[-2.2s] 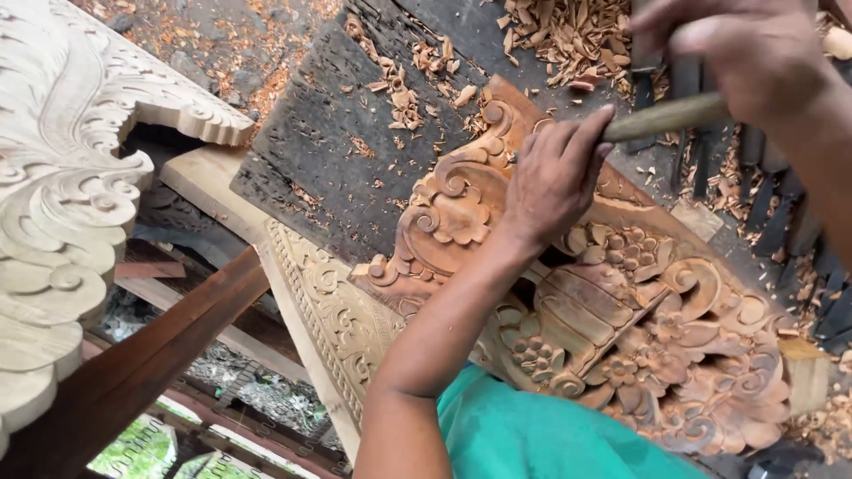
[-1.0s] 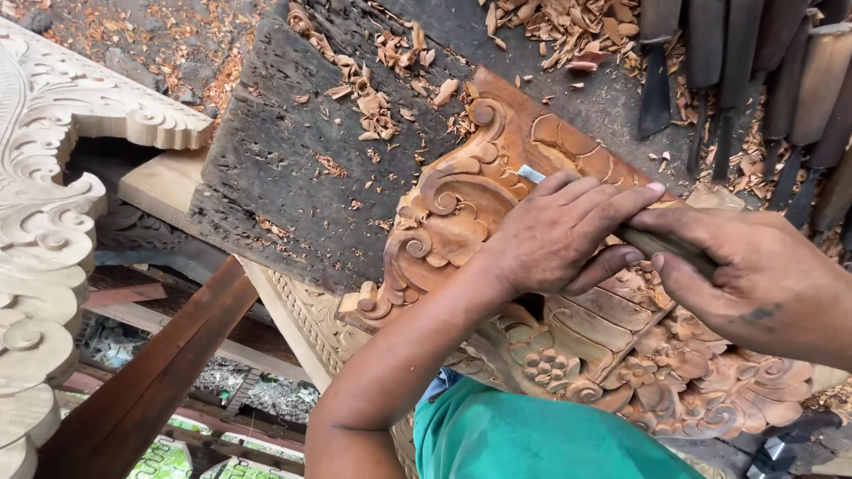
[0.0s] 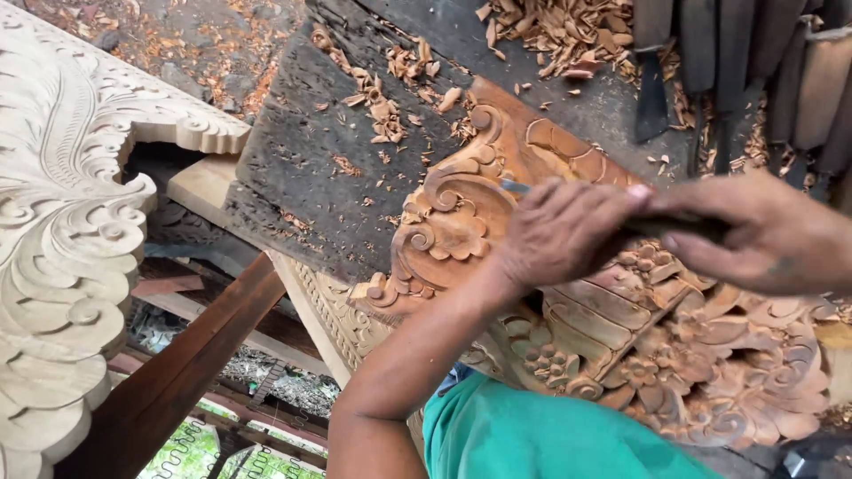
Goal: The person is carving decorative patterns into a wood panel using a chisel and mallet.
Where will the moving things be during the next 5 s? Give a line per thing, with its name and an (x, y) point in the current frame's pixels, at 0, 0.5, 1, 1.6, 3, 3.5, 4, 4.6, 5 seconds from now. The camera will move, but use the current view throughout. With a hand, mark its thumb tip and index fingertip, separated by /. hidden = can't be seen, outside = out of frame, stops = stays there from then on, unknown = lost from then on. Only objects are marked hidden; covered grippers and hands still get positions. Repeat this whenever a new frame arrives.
olive-handled carving chisel: (632, 217) (675, 281) (631, 246) (642, 177) hidden hidden hidden hidden hidden
dark-handled carving chisel: hidden hidden hidden hidden (768, 130) (571, 256) (444, 191) hidden hidden
black claw hammer: (803, 460) (803, 460) (803, 460) hidden hidden hidden outside (541, 293) outside
left hand: (631, 230)/(632, 177) (654, 301)/(695, 253) (617, 257)/(660, 196) (646, 189)/(643, 137) (784, 205)/(758, 193) (634, 268)/(636, 256) (513, 185)/(483, 167) (527, 195)/(511, 164) (519, 194)/(506, 165)
right hand: (676, 249)/(650, 225) (703, 320)/(696, 282) (644, 270)/(644, 241) (688, 187)/(655, 169) unknown

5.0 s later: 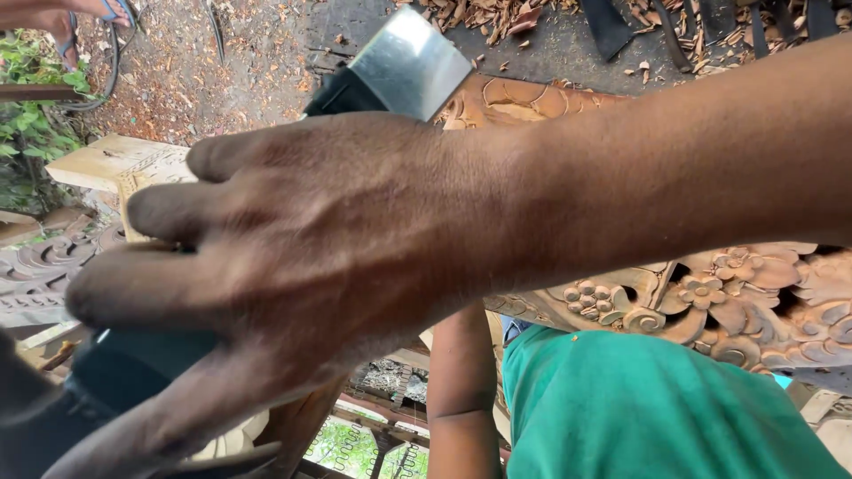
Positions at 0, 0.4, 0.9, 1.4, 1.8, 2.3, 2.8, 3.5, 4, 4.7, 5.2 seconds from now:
dark-handled carving chisel: hidden hidden hidden hidden hidden hidden hidden hidden (324, 179) (342, 166) (355, 156)
black claw hammer: (173, 339) (379, 209) (411, 150) (227, 226) (348, 165) (395, 132) (377, 139) (328, 194) (386, 106) (319, 151) (385, 111)
left hand: (464, 170)/(442, 153) (440, 192)/(420, 173) (418, 195)/(399, 176) (438, 192)/(421, 172) (443, 179)/(428, 156) (451, 172)/(431, 150) (458, 164)/(446, 142) (454, 181)/(435, 167) (424, 153)/(436, 169) (448, 159)/(430, 128) (414, 149)/(400, 145)
right hand: (241, 302)/(143, 447) (406, 222)/(354, 261) (422, 196)/(385, 191) (332, 220)/(203, 329) (415, 182)/(310, 218) (475, 122)/(356, 152) (439, 165)/(359, 174) (397, 190)/(272, 269) (431, 127)/(334, 175) (359, 182)/(242, 227) (469, 153)/(381, 160)

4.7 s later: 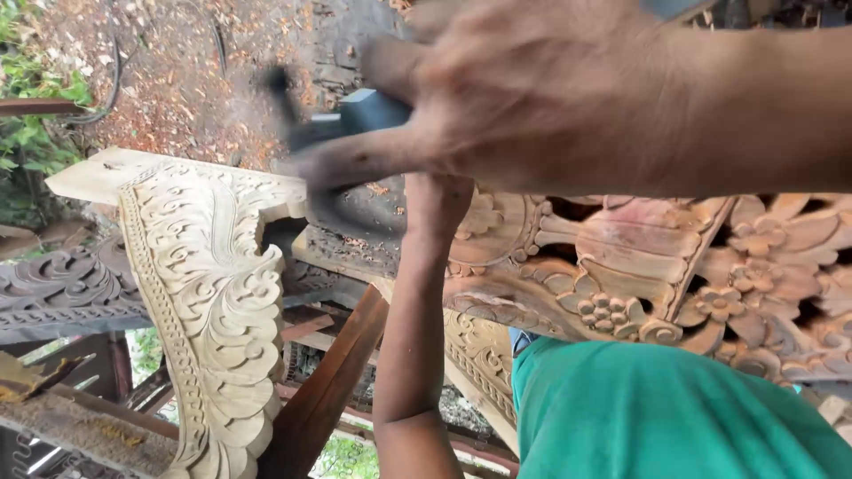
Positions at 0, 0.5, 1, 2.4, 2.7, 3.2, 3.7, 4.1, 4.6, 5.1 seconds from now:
olive-handled carving chisel: hidden hidden hidden (606, 164) (590, 138) (591, 92) (574, 92) (585, 141) (579, 140) (577, 151)
dark-handled carving chisel: (361, 153) (375, 143) (615, 11) hidden hidden hidden hidden hidden hidden hidden
black claw hammer: (373, 117) (449, 76) hidden outside stops
left hand: (466, 150)/(450, 119) (434, 138)/(420, 134) (660, 91)/(629, 58) (615, 192)/(611, 127) (616, 173)/(594, 88) (608, 135)/(552, 55) (577, 111)/(557, 65) (595, 146)/(583, 94) (597, 119)/(575, 100) (592, 116)/(575, 96)
right hand: (411, 149)/(297, 185) (513, 129)/(428, 132) unknown

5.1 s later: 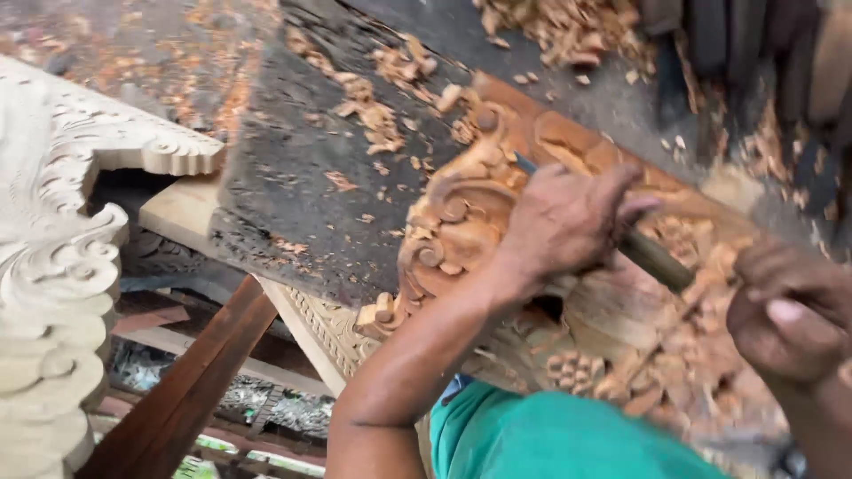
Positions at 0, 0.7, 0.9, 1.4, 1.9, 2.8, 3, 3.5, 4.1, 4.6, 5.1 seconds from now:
olive-handled carving chisel: (623, 239) (619, 234) (615, 234) (613, 227) (636, 209) (669, 166) (664, 158) (646, 199) (655, 180) (658, 166) (663, 192)
left hand: (657, 210)/(636, 176) (639, 225)/(652, 179) (650, 223)/(643, 169) (655, 202)/(635, 173) (671, 241)/(670, 163) (675, 232)/(665, 146) (675, 232)/(663, 141) (634, 207)/(659, 143) (627, 202)/(658, 143) (624, 193)/(644, 132) (677, 223)/(687, 145)
right hand: (746, 299)/(736, 285) (633, 258)/(640, 231) (628, 257)/(616, 241) (627, 254)/(619, 237) (663, 240)/(653, 209) (696, 153)/(661, 160) (697, 150)/(660, 156) (686, 182)/(651, 180) (689, 165)/(656, 170) (666, 158)/(638, 163) (704, 218)/(683, 186)

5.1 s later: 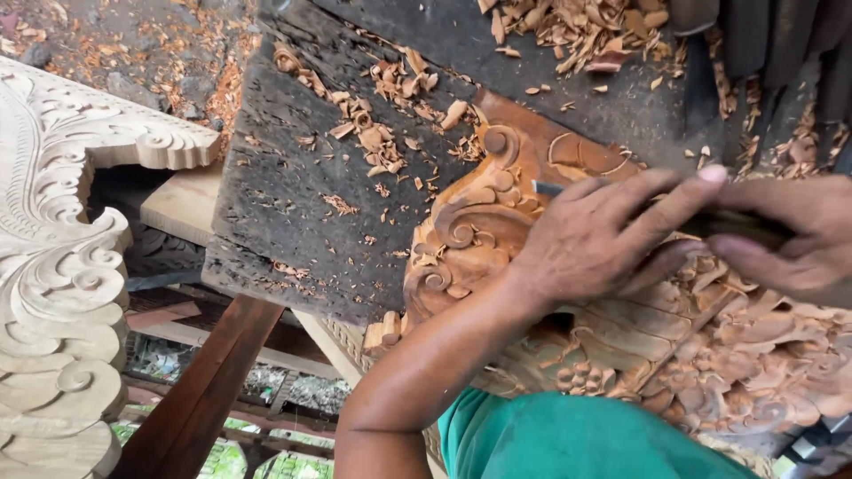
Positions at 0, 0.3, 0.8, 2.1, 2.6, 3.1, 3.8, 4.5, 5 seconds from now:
olive-handled carving chisel: (679, 217) (660, 223) (656, 234) (615, 288) (595, 278) (601, 277) (583, 298) (587, 291) (589, 290)
left hand: (692, 257)/(711, 186) (692, 257)/(687, 169) (693, 261)/(686, 178) (652, 243)/(647, 214) (640, 236)/(630, 214) (652, 249)/(636, 223) (636, 257)/(621, 248) (633, 276)/(633, 237) (647, 265)/(628, 243)
right hand: (722, 241)/(702, 203) (705, 240)/(688, 207) (700, 264)/(673, 226) (691, 342)/(676, 314) (642, 315)/(636, 290) (604, 302)/(601, 277) (636, 345)/(641, 332) (590, 323)/(588, 289) (587, 311)/(587, 282)

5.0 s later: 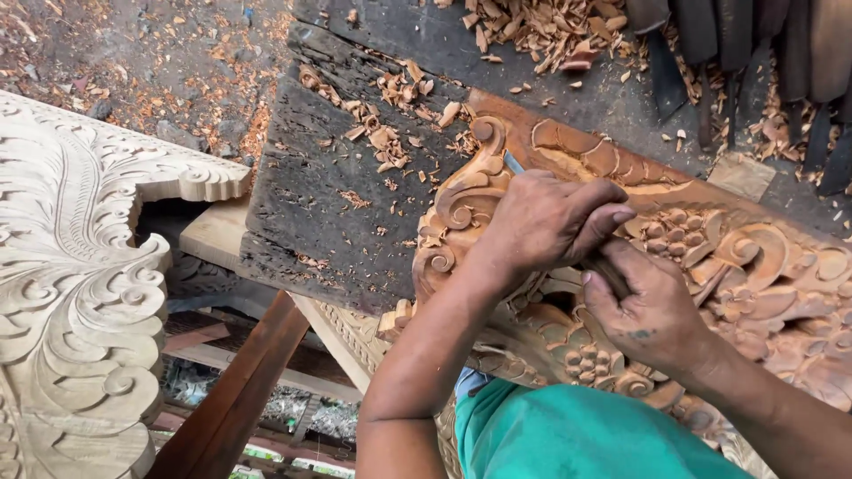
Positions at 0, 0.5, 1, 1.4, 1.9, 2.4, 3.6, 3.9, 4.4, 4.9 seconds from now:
olive-handled carving chisel: (586, 253) (612, 241) (613, 231) (622, 150) (685, 301) (429, 230) hidden hidden hidden (451, 189)
left hand: (629, 217)/(613, 205) (647, 237)/(651, 191) (640, 224)/(643, 172) (642, 194)/(630, 124) (653, 325)/(669, 289) (509, 255)/(495, 240) (495, 191)/(488, 158) (497, 186)/(493, 162) (482, 188)/(483, 163) (486, 206)/(493, 197)
right hand: (587, 277)/(584, 251) (624, 271)/(613, 250) (626, 259)/(611, 230) (666, 176)/(635, 148) (716, 315)/(705, 274) (565, 347)/(561, 249) (363, 333)/(369, 306) (417, 279)/(409, 257) (353, 436)/(316, 358) (632, 195)/(578, 170)

